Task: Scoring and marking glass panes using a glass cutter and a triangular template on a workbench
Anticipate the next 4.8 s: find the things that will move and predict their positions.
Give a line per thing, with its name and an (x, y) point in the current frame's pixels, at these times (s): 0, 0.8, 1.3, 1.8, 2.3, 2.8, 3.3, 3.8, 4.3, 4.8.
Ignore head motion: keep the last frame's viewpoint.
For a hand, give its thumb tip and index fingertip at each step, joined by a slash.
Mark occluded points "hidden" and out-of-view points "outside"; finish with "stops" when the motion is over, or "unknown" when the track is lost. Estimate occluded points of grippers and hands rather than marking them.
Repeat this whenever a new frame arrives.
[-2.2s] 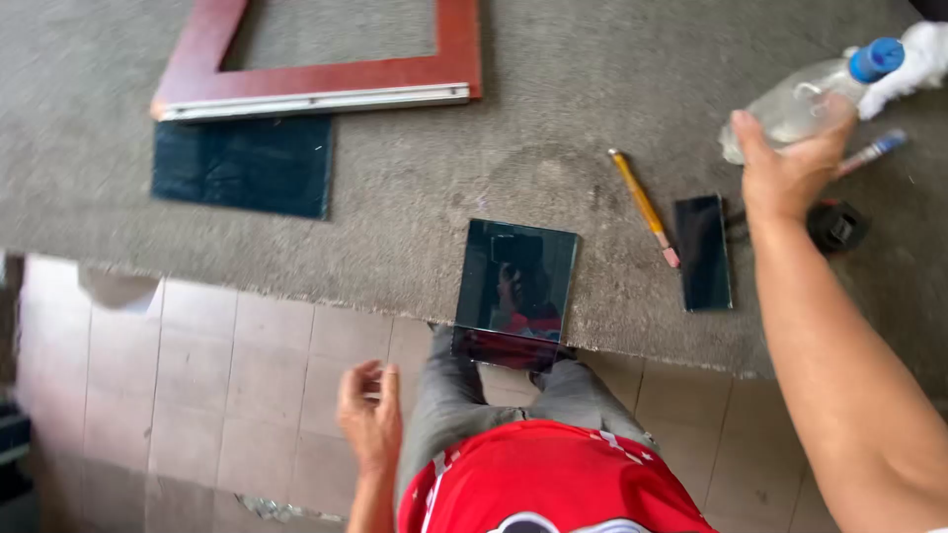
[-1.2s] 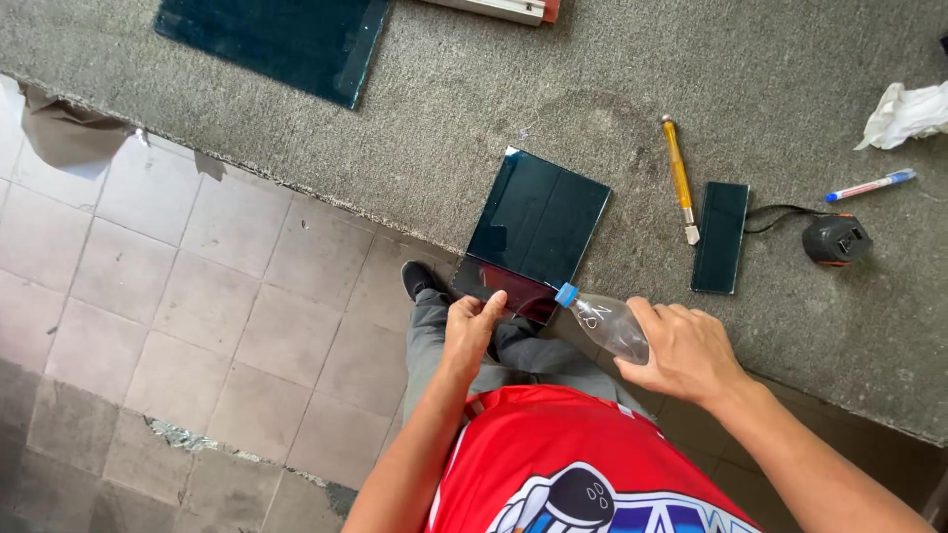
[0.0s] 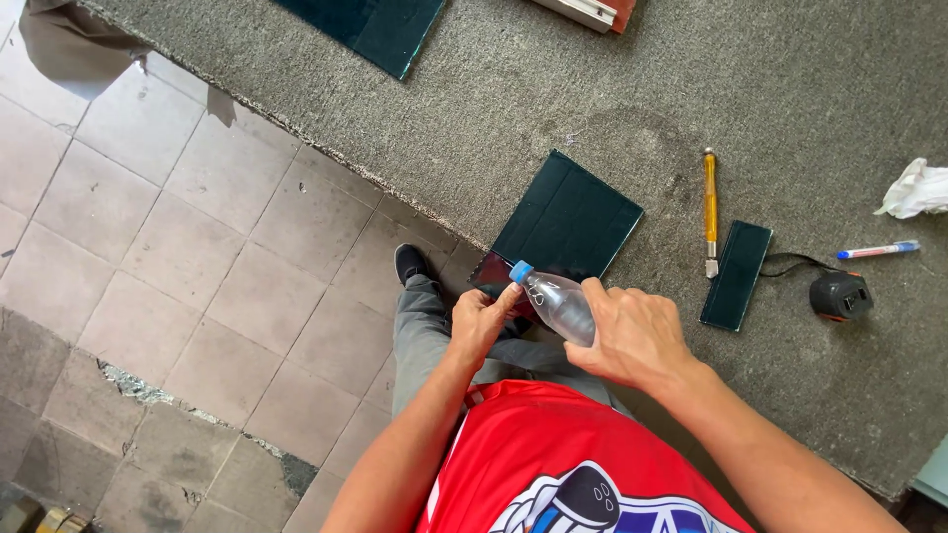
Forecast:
clear plastic bottle with blue cap: (560, 303) (754, 186) (888, 150) stops
dark squarish glass pane: (563, 234) (577, 240) (586, 241) (597, 233) (597, 233) (597, 226) (597, 226) (585, 230) (584, 234) (613, 239)
narrow dark glass strip: hidden hidden hidden hidden (549, 291) (556, 266) (643, 260) (762, 278) (771, 269) (800, 274)
left hand: (521, 285)/(518, 309) (527, 282)/(523, 310) (530, 281)/(516, 309) (530, 273)/(516, 301) (542, 310)/(537, 315) (500, 304)/(492, 299) (493, 215)/(479, 208) (522, 220)/(495, 202) (523, 217)/(488, 206) (528, 207)/(527, 211)
right hand: (557, 345)/(593, 304) (712, 218)/(779, 181) (862, 199)/(907, 212) (557, 305)/(559, 311) (562, 303)/(568, 301) (564, 283)/(560, 282) (635, 284)/(630, 281) (741, 300)/(754, 299) (713, 295)/(755, 300) (739, 273)/(777, 254)

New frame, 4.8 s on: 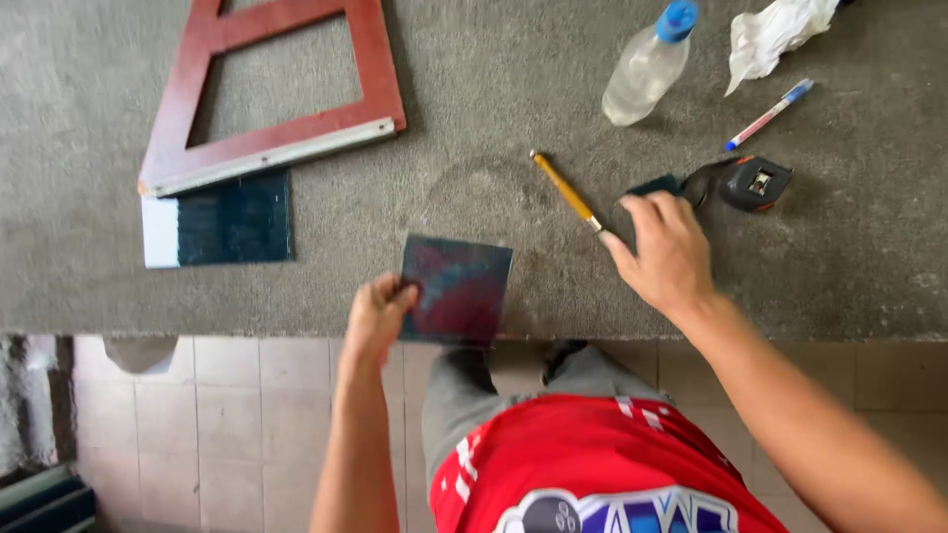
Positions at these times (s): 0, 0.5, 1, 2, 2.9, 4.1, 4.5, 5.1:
dark squarish glass pane: (456, 292) (452, 228) (429, 210) stops
yellow glass cutter: (569, 192) (584, 204) (485, 293) (469, 301) (465, 307) (505, 229) (466, 218) (453, 216)
red triangular template: (274, 22) (274, 22) (273, 15) (355, 174) (355, 177) (347, 176) stops
left hand: (414, 292)/(415, 295) (463, 196)/(468, 181) (304, 171)/(270, 111) (352, 330)/(343, 284) (348, 327)/(334, 283) (427, 292)/(427, 208) (419, 294)/(425, 210) (417, 291)/(424, 209)
right hand: (610, 237)/(626, 204) (580, 230)/(595, 218) (464, 304)/(459, 312) (450, 303)/(458, 326) (444, 309)/(454, 329) (471, 206)/(474, 209) (440, 197)/(445, 188) (428, 186)/(433, 196)

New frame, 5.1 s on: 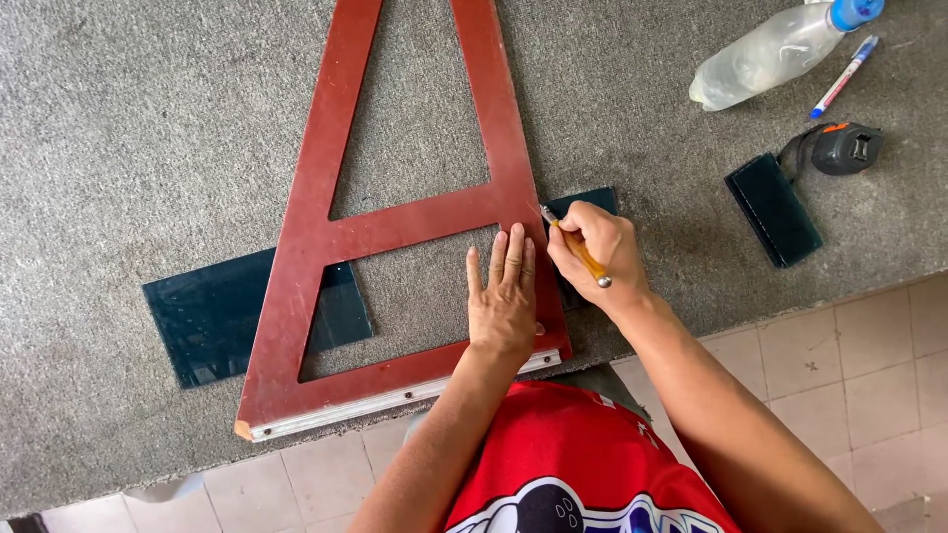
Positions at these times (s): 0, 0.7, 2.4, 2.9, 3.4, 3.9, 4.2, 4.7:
dark squarish glass pane: (570, 237) (570, 237) hidden (560, 248) (612, 333) (620, 349) (611, 350) (630, 349)
yellow glass cutter: (576, 247) (609, 368) hidden (682, 193) stops
red triangular template: (412, 222) (410, 220) (278, 148) (272, 178) stops
left hand: (541, 334)/(529, 243) (543, 334)/(530, 245) (459, 265)/(443, 242) (552, 230)/(516, 188) (587, 329)/(556, 312) (655, 294)/(658, 240) (652, 296)/(659, 240) (653, 300)/(666, 243)
right hand: (556, 224)/(568, 234) (583, 345)/(601, 359) (440, 278)/(442, 264) (694, 346)/(702, 335) (691, 381)/(683, 382) (676, 374)/(638, 367) (661, 376)/(611, 371) (673, 380)/(622, 385)

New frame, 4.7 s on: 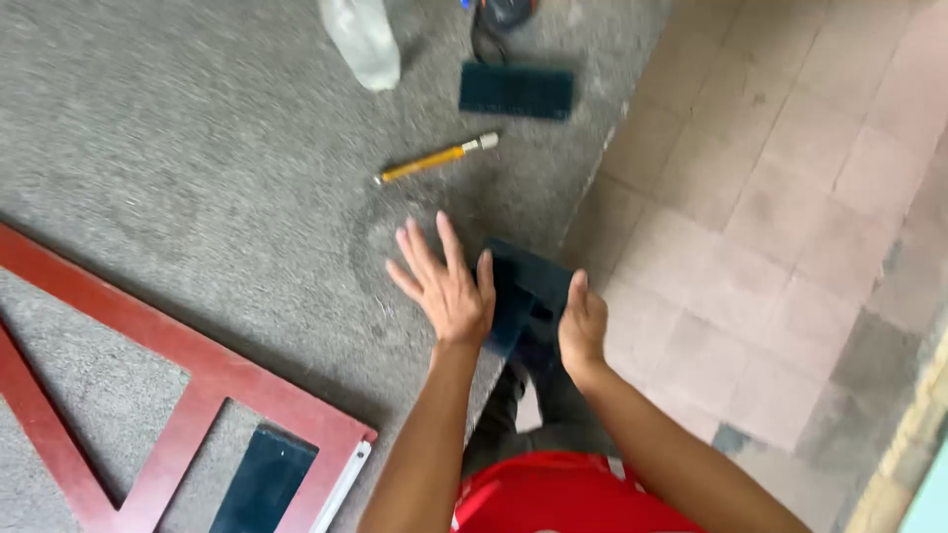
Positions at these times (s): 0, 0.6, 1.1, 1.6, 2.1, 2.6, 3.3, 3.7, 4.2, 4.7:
dark squarish glass pane: (524, 299) (431, 293) (428, 277) (430, 274) (429, 275) (428, 263) stops
yellow glass cutter: (436, 158) (436, 158) (435, 166) (460, 184) (451, 205) (508, 297) (504, 311) (499, 311) (500, 304) (463, 238)
red triangular template: (175, 449) (175, 449) (175, 449) (175, 449) (208, 440) (306, 377) (310, 373) (306, 374) (302, 374) (290, 385)
left hand: (486, 260)/(438, 223) (443, 331)/(428, 328) (414, 304)/(414, 316) (371, 499)/(286, 500) (398, 470)/(343, 481) (481, 418)/(429, 412) (485, 413)/(428, 411) (481, 413)/(424, 415) (480, 410)/(424, 413) (481, 397)/(403, 375)
right hand: (581, 283)/(561, 320) (440, 282)/(448, 294) (466, 178)/(449, 154) (474, 198)/(468, 181) (458, 235)/(461, 224) (507, 323)/(508, 323) (500, 335)/(523, 335) (498, 334)/(516, 334) (499, 331)/(522, 332) (433, 259)/(436, 273)

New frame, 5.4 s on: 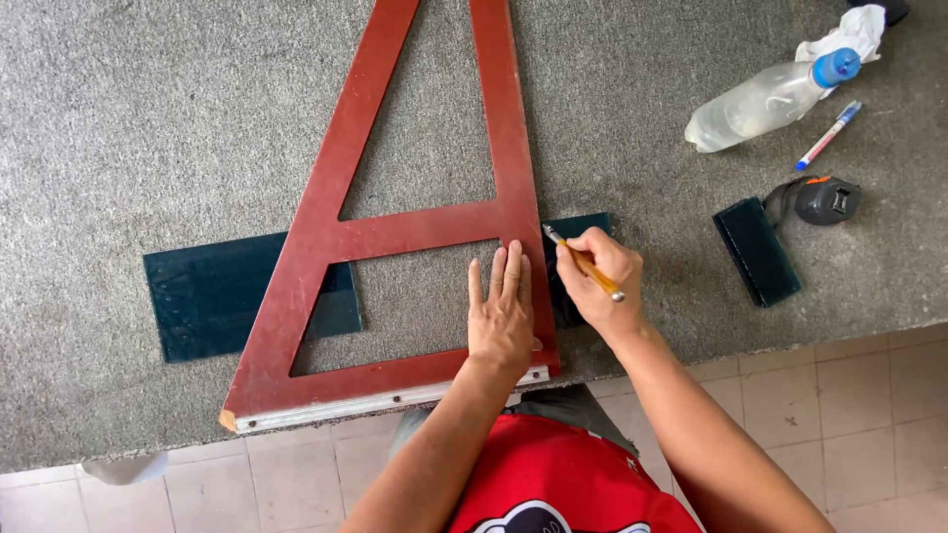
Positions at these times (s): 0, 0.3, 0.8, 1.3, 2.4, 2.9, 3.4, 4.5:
dark squarish glass pane: (566, 266) (566, 266) (566, 266) (566, 266) (566, 266) (561, 287) (609, 374) (591, 365)
yellow glass cutter: (584, 264) (575, 265) (581, 310) hidden (713, 226) stops
red triangular template: (418, 230) (419, 232) (416, 230) (412, 230) (279, 218) stops
left hand: (538, 351)/(525, 261) (538, 350)/(525, 261) (538, 350)/(524, 261) (519, 408)/(493, 323) (477, 314)/(452, 272) (587, 265)/(551, 218) (611, 316)/(605, 275) (650, 309)/(665, 256)
right hand: (565, 246)/(567, 245) (558, 245)/(565, 251) (559, 292)/(575, 304) (646, 298)/(647, 312) (676, 396)/(674, 390) (728, 413)/(727, 405) (673, 440)/(647, 428) (627, 402)/(582, 389)

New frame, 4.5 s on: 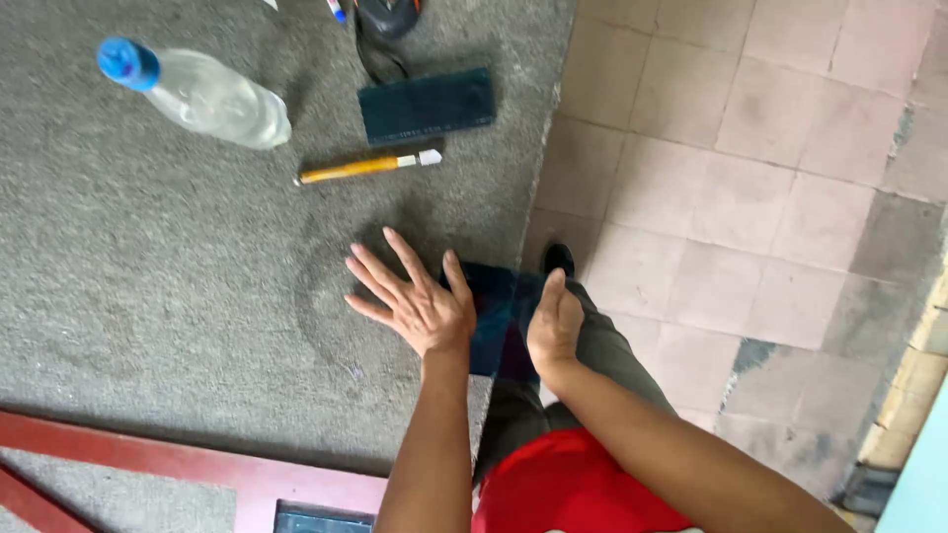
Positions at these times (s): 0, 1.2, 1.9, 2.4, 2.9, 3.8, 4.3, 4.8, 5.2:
clear plastic bottle with blue cap: (204, 96) (204, 96) (441, 232) (542, 258) (536, 307) hidden hidden (213, 437) (213, 437)
dark squarish glass pane: (499, 321) (455, 378) (473, 323) (481, 323) (481, 319) hidden hidden hidden (491, 343)
left hand: (452, 257)/(389, 234) (455, 475)/(462, 489) (516, 341)/(518, 339) (524, 338)/(531, 336) (523, 342)/(533, 337) unknown
right hand: (564, 280)/(537, 312) (312, 171)/(290, 66) (490, 227)/(414, 209) (589, 224)/(533, 208) (579, 269)/(525, 239) unknown

